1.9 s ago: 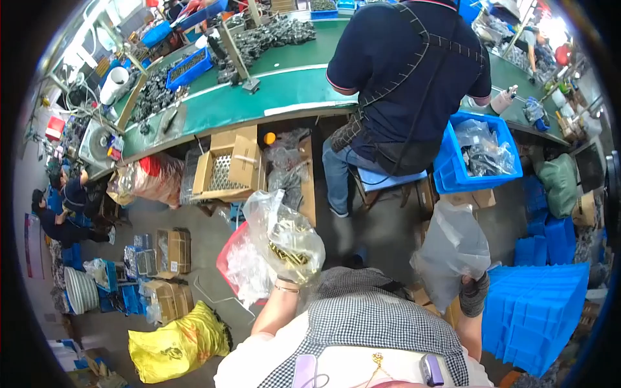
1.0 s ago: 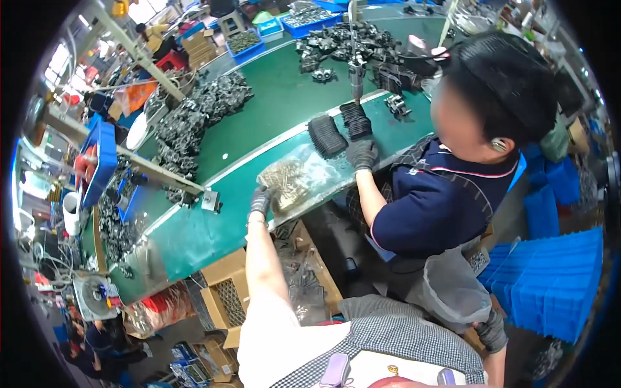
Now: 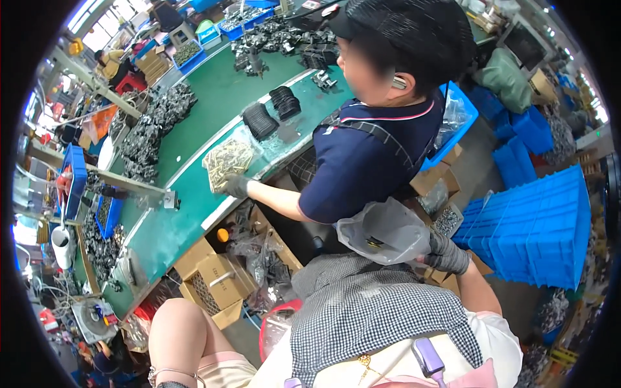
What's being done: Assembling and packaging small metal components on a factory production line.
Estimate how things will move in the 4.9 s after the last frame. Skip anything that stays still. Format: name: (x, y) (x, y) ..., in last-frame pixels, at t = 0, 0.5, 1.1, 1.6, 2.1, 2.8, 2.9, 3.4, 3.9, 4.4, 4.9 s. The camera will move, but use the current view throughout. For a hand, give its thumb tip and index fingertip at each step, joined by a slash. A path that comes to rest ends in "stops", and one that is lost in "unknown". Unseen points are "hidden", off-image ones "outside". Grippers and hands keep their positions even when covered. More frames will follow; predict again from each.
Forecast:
translucent bag with a few brass pins: (382, 233) (351, 251) (253, 272) (174, 220) (165, 192) (178, 210) (180, 212) (178, 210) (167, 200) stops
dark metal brake caliper: hidden hidden hidden hidden hidden hidden hidden hidden hidden (148, 180) (185, 155)
brass pin: hidden hidden hidden hidden hidden hidden hidden hidden (209, 183) (240, 185) (234, 179)
left hand: (194, 349)/(190, 331) (292, 303)/(266, 272) (242, 267)/(238, 261) (147, 209)/(147, 204) (144, 194)/(138, 188) (183, 203)/(183, 207) (184, 203)/(182, 204) (179, 211)/(179, 214) (205, 182)/(205, 178) (159, 178)/(153, 174) (189, 159)/(180, 149)
right hand: (418, 261)/(414, 248) (388, 271)/(395, 260) (252, 269)/(251, 263) (211, 208)/(212, 187) (228, 183)/(232, 164) (232, 209)/(233, 202) (231, 209)/(232, 202) (227, 209)/(227, 202) (211, 185)/(212, 181) (244, 186)/(245, 185) (237, 178)/(239, 175)

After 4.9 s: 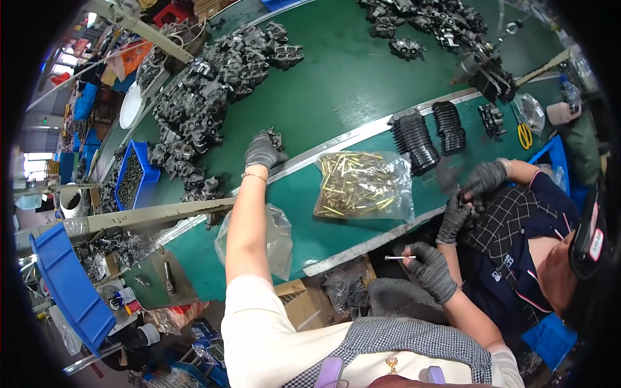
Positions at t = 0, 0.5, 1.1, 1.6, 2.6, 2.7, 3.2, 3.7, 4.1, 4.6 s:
dark metal brake caliper: (272, 145) (304, 193) (383, 305) (386, 315) (390, 301) (390, 303) (386, 308) (386, 304) (389, 297) (392, 291)
brass pin: (398, 257) (427, 275) (414, 296) (417, 304) (417, 284) (416, 285) (407, 289) (411, 286) (417, 276) (421, 274)
left hand: (279, 155)/(264, 133) (297, 183)/(309, 170) (381, 323)/(388, 269) (376, 328)/(391, 282) (393, 322)/(390, 271) (392, 322)/(391, 273) (387, 322)/(387, 280) (389, 313)/(388, 277) (390, 303)/(389, 271) (394, 297)/(395, 266)
right hand: (406, 261)/(405, 254) (440, 282)/(442, 273) (433, 300)/(433, 298) (430, 307)/(434, 304) (424, 293)/(427, 286) (423, 290)/(428, 285) (413, 295)/(416, 298) (421, 287)/(424, 286) (421, 281)/(423, 278) (426, 277)/(427, 273)

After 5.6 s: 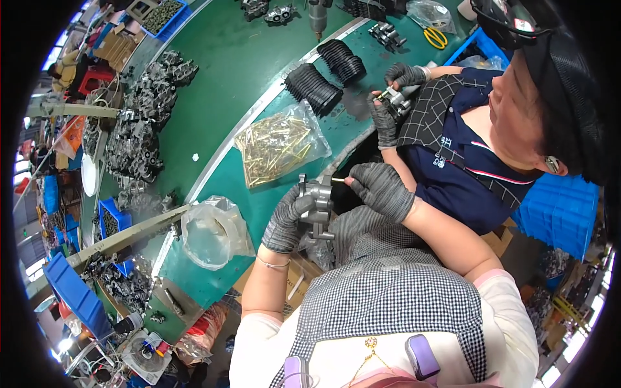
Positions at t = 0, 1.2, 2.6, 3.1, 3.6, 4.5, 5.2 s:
dark metal brake caliper: (317, 205) (310, 206) (308, 205) (303, 214) (287, 228) (269, 254) (268, 250)
brass pin: (339, 179) (330, 179) (327, 178) (321, 183) (293, 201) (262, 229) (269, 226)
left hand: (308, 197)/(319, 186) (295, 204)/(312, 186) (300, 205)/(309, 187) (284, 208)/(303, 196) (271, 231)/(283, 208) (255, 260)/(261, 240) (257, 255)/(261, 234)
right hand: (348, 182)/(354, 180) (338, 178)/(344, 177) (334, 180)/(341, 188) (329, 187)/(329, 179) (297, 199)/(300, 194) (265, 224)/(263, 219) (270, 226)/(280, 220)

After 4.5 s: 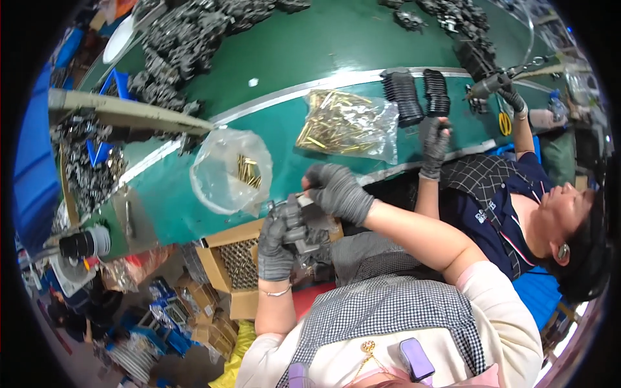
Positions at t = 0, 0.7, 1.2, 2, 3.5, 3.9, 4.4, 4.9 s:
dark metal brake caliper: (296, 223) (297, 219) (294, 226) (321, 229) (387, 232) (387, 236) (400, 237) (395, 226)
brass pin: hidden hidden hidden hidden (397, 211) (391, 216) (411, 218) (423, 208)
left hand: (282, 222)/(290, 204) (288, 218)/(293, 197) (278, 220)/(289, 202) (311, 215)/(325, 201) (390, 247)/(385, 202) (388, 258)/(383, 207) (405, 261)/(394, 207) (397, 230)/(398, 193)
right hand: (308, 190)/(309, 184) (312, 194)/(319, 193) (274, 169)/(268, 156) (389, 158)/(392, 154) (413, 222)/(414, 211) (411, 227)/(412, 217) (432, 226)/(430, 216) (429, 222)/(433, 209)

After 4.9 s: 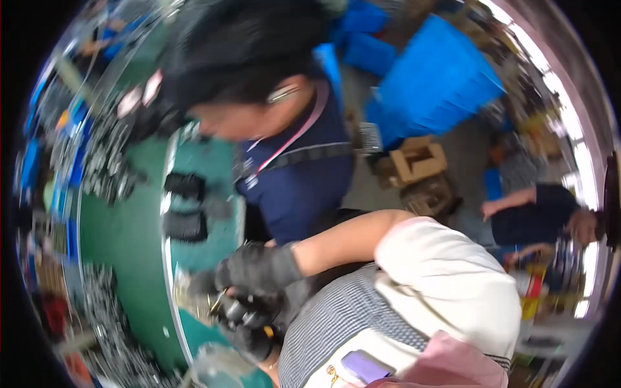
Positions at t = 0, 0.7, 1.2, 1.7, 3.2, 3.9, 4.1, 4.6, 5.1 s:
dark metal brake caliper: (243, 312) (238, 286) (300, 323) (355, 326) (316, 340) (284, 335) (280, 334) (277, 342) (275, 350)
brass pin: (217, 302) (249, 311) (275, 317) (337, 338) (294, 333) (266, 326) (262, 322) (255, 320) (273, 331)
left hand: (236, 323)/(221, 297) (239, 292)/(218, 269) (315, 321)/(274, 312) (368, 329)/(333, 329) (325, 345)/(298, 332) (285, 341)/(267, 322) (281, 338)/(264, 321) (278, 348)/(260, 332) (271, 363)/(256, 341)
right hand: (236, 292)/(228, 281) (245, 261)/(245, 253) (277, 300)/(282, 293) (271, 294)/(260, 295) (290, 320)/(292, 317) (268, 313)/(261, 312) (264, 309)/(260, 308) (258, 312)/(254, 310) (277, 326)/(273, 326)

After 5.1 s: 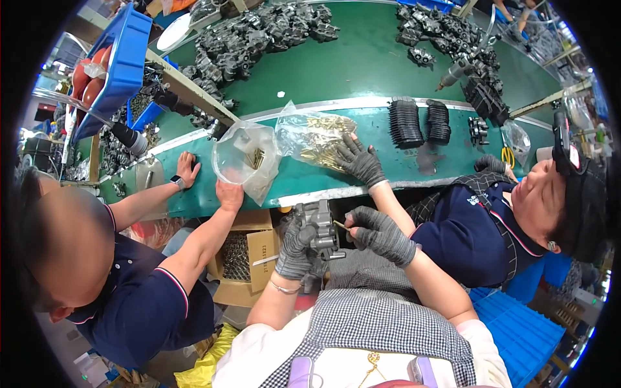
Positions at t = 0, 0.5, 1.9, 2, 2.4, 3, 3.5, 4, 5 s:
clear bag full of brass pins: (315, 138) (315, 138) (315, 138) (315, 138) (311, 136) (331, 136) (318, 137) stops
dark metal brake caliper: (318, 228) (318, 232) (282, 251) (282, 253) (282, 251) (297, 243) (306, 238) (310, 227) (292, 225)
brass pin: (343, 226) (332, 229) hidden hidden hidden hidden (337, 180) (345, 168) (379, 133)
left hand: (309, 226)/(318, 203) (296, 221)/(315, 208) (261, 239)/(287, 224) (261, 242)/(286, 228) (258, 247)/(283, 232) (268, 253)/(289, 236) (275, 225)/(306, 214) (278, 216)/(309, 203) (278, 205)/(305, 198)
right hand: (352, 231)/(347, 225) (344, 242)/(338, 239) (356, 147)/(355, 144) (342, 154)/(343, 153) (337, 150)/(337, 151) (334, 165)/(337, 169) (346, 187)/(350, 184) (355, 170)/(356, 165) (369, 215)/(370, 201)

